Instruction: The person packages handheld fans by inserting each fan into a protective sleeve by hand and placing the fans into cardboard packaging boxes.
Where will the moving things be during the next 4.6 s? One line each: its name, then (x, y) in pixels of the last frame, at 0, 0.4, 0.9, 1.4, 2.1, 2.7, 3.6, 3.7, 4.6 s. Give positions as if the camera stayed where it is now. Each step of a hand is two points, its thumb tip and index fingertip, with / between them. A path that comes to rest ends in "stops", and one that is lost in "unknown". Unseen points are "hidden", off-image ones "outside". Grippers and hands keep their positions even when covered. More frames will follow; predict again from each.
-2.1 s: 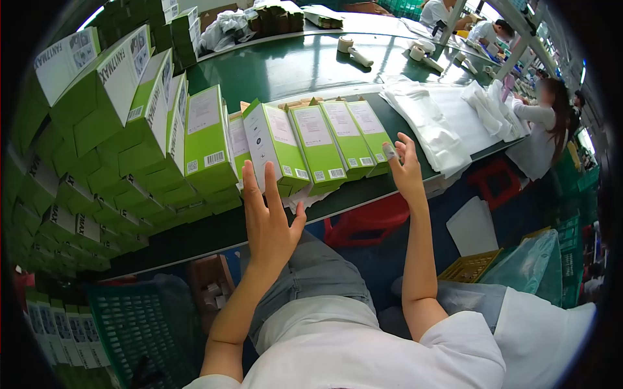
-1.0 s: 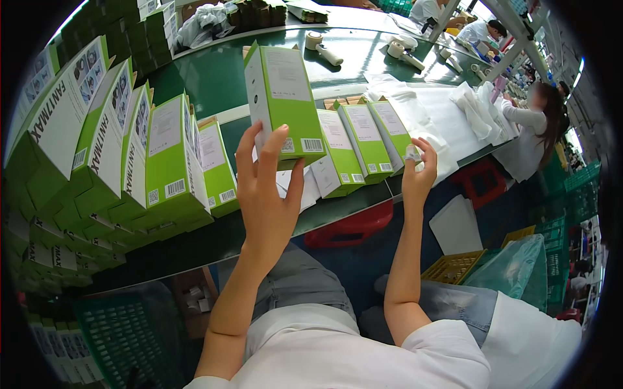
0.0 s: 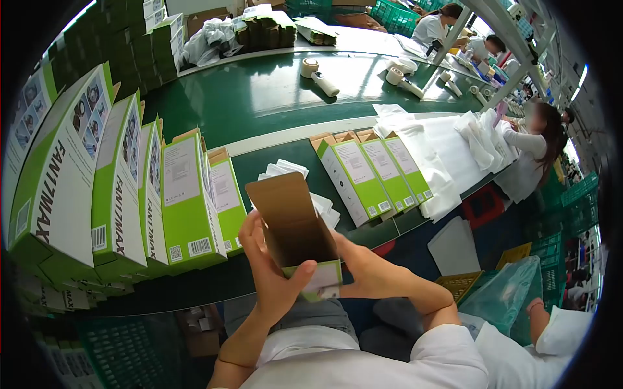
green and white cardboard box: (300, 238) (312, 273) (306, 288) (312, 291) (301, 268) (301, 256) (317, 234) (318, 229) (309, 242)
cream handheld fan: (319, 78) (319, 78) (302, 75) (418, 90) (449, 137) stops
cream handheld fan: (403, 83) (403, 83) (403, 83) (403, 83) (383, 77) (401, 79) (432, 129) stops
fan wrapped in white sleeve: (402, 66) (402, 66) (402, 66) (402, 66) (402, 66) (402, 66) (364, 52) (361, 53) (317, 69)
left hand: (329, 262)/(295, 217) (335, 293)/(305, 257) (332, 310)/(302, 283) (332, 313)/(302, 286) (329, 304)/(287, 261) (327, 287)/(281, 241) (325, 272)/(299, 221) (324, 268)/(305, 222) (320, 269)/(281, 225)
right hand: (334, 284)/(325, 229) (340, 134)/(334, 126) (313, 94)/(319, 78) (423, 111)/(431, 101) (397, 96)/(403, 84) (402, 97)/(410, 100) (358, 72)/(371, 60) (353, 63)/(369, 52) (323, 82)/(312, 71)

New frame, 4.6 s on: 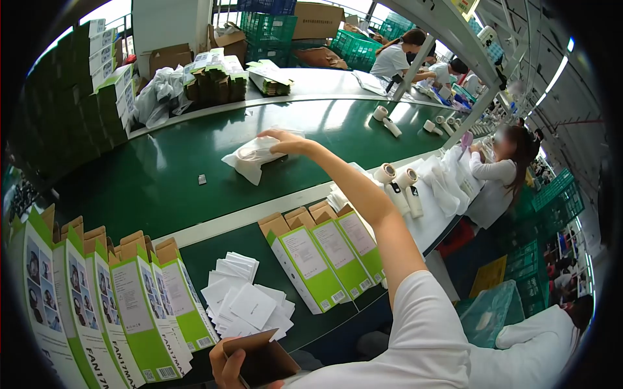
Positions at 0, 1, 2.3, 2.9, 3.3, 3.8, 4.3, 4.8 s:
green and white cardboard box: (261, 360) hidden (245, 383) outside outside outside outside outside
fan wrapped in white sleeve: (257, 155) (238, 166) outside outside outside outside outside outside
white instruction leaflet: (244, 337) (244, 337) (244, 337) (244, 337) (244, 337) (244, 337) (249, 333) (258, 324)
right hand: (271, 151)/(259, 137) (269, 170)/(257, 149) (312, 375)/(281, 357) (318, 387)/(299, 383) outside (313, 372)/(309, 362) (269, 338)/(252, 324) (279, 335)/(270, 320)

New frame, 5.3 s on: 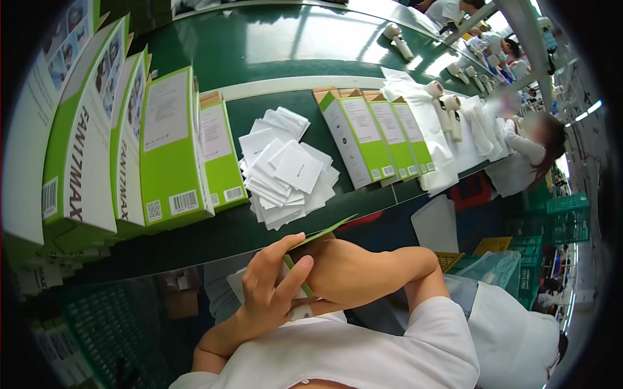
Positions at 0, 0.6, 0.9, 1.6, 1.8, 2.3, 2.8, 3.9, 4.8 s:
green and white cardboard box: (302, 265) (306, 201) (309, 30) outside stops
fan wrapped in white sleeve: (287, 242) (307, 222) hidden hidden hidden hidden hidden hidden hidden
white protective sleeve: hidden hidden hidden hidden (438, 139) (449, 133) (385, 90) (336, 71) (348, 114)
left hand: (321, 283)/(313, 263) (316, 290)/(242, 240) (314, 253)/(312, 227) (315, 256)/(322, 248) (333, 249)/(342, 241) (395, 203)/(407, 195) (394, 105)/(395, 85) (353, 54)/(342, 35) (394, 130)/(390, 129)
right hand: (325, 299)/(301, 278) (302, 277)/(297, 220) (301, 53)/(295, 62) (446, 102)/(447, 96) (457, 170)/(463, 163) (471, 145)/(471, 138) (400, 74)/(399, 42) (352, 39)/(349, 9) (410, 52)/(402, 57)

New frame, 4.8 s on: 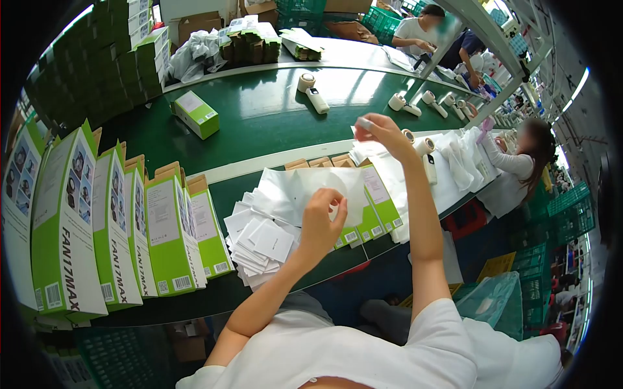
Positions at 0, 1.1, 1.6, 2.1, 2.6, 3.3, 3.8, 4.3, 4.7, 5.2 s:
white protective sleeve: (310, 193) (305, 192) (320, 179) (319, 192) (339, 198) (451, 161) (448, 168) (448, 164) hidden hidden
cream handheld fan: (312, 93) (383, 218) (372, 222) (348, 199) (358, 208) (451, 163) (448, 168) (448, 164) hidden hidden
white protective sleeve: hidden hidden hidden hidden hidden hidden (403, 181) (410, 178) (351, 175) (289, 167)
left hand: (345, 205)/(342, 205) (341, 205)/(336, 206) (350, 205)/(350, 203) (369, 223)/(371, 219) (400, 247)/(406, 243) (365, 248)/(369, 244) (381, 264)/(384, 258) (377, 256)/(381, 251) (354, 204)/(350, 185) (277, 181)/(275, 173)
right hand: (362, 121)/(356, 126) (394, 248)/(398, 222) (383, 244)/(385, 220) (362, 230)/(361, 211) (364, 210)/(360, 196) (450, 172)/(456, 163) (432, 203)/(439, 195) (432, 198)/(435, 191) (355, 185)/(354, 155) (320, 181)/(323, 146)

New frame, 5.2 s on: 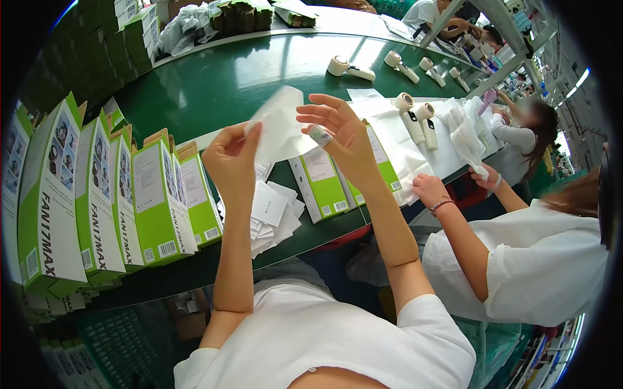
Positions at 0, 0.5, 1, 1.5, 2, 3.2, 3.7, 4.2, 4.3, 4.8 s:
white protective sleeve: (280, 126) (273, 173) (316, 167) (306, 143) (283, 118) (304, 129) (312, 138) (324, 154) (328, 152) (440, 145)
cream handheld fan: (349, 69) (349, 69) (349, 69) (333, 69) (329, 71) (362, 189) (355, 170) (345, 167) (346, 164) (440, 145)
left hand: (265, 137)/(263, 130) (321, 158)/(314, 160) (317, 145)/(313, 157) (293, 132)/(291, 130) (330, 142)/(330, 141) (343, 147)/(337, 147) (350, 181)/(347, 177) (379, 211)/(387, 205) (381, 211)/(389, 203) (369, 218)/(373, 214)
right hand: (309, 133)/(313, 98) (315, 158)/(313, 147) (355, 159)/(353, 154) (353, 82)/(353, 68) (344, 85)/(349, 73) (360, 215)/(375, 199) (367, 190)/(366, 180) (333, 180)/(341, 157) (340, 173)/(345, 153) (444, 159)/(446, 149)

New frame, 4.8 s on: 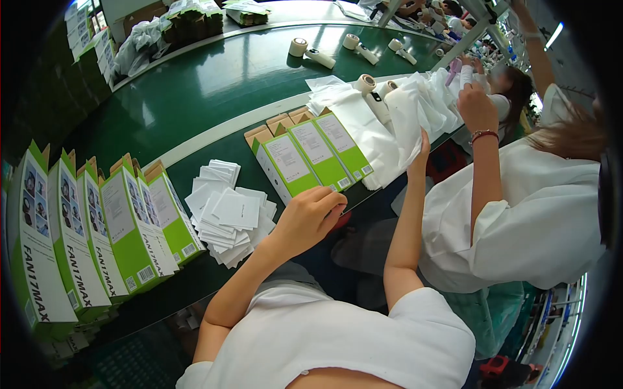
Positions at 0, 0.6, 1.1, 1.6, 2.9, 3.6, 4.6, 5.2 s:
cream handheld fan: (372, 96) (372, 96) (372, 96) (372, 96) (394, 87) (391, 142) (340, 171) (335, 182)
white protective sleeve: (407, 122) (420, 126) (411, 109) (414, 112) hidden hidden hidden hidden
cream handheld fan: (407, 122) (420, 125) (411, 109) (414, 112) hidden hidden hidden hidden
white protective sleeve: hidden (372, 135) (372, 135) (372, 135) (294, 68) (282, 139) (276, 147) (288, 143)
left hand: (341, 208)/(344, 203) (339, 205)/(339, 203) (348, 206)/(347, 204) (396, 178)/(396, 175) (310, 118)/(307, 114) (317, 166)/(309, 171) (305, 155)/(300, 162) (321, 161)/(316, 160)
right hand: (414, 135)/(415, 124) (425, 138)/(416, 134) (417, 118)/(418, 111) (433, 138)/(429, 134) (399, 114)/(396, 104) (378, 165)/(391, 153) (340, 210)/(349, 185) (346, 208)/(353, 181)

